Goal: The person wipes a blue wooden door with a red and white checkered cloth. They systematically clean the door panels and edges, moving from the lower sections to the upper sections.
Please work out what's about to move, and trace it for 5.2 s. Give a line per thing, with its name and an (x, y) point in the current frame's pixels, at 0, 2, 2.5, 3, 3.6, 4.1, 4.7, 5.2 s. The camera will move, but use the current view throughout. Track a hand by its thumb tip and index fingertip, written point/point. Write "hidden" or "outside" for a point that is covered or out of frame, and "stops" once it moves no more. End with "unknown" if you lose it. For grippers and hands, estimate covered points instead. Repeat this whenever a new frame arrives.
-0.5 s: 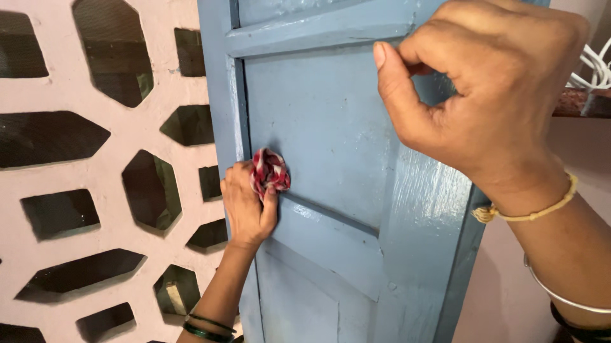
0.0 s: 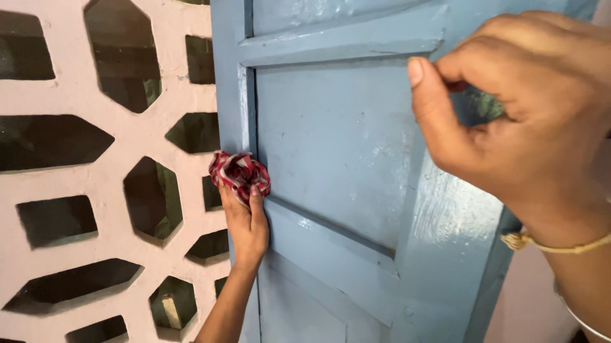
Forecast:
red and white checkered cloth: (241, 175) hidden (256, 63) (281, 161) (286, 179) (309, 203) (494, 322) (464, 304)
blue wooden door: (334, 186) (354, 210) stops

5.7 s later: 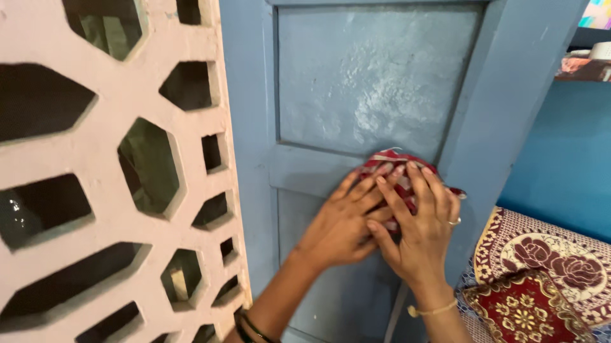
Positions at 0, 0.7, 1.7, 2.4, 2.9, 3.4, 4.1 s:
red and white checkered cloth: (406, 183) (381, 209) (401, 219) (436, 285) (462, 218) (484, 170) (525, 59)
left hand: (383, 236)/(403, 198) (291, 180)/(278, 144) (315, 194)/(307, 154) (308, 197)/(296, 160) (303, 199)/(290, 163) (304, 200)/(290, 164) (337, 160)/(329, 123)
right hand: (366, 222)/(382, 180) (356, 226)/(371, 198) (394, 231)/(393, 204) (421, 291)/(447, 277) (440, 230)/(492, 198) (465, 182)/(521, 142) (493, 88)/(575, 19)

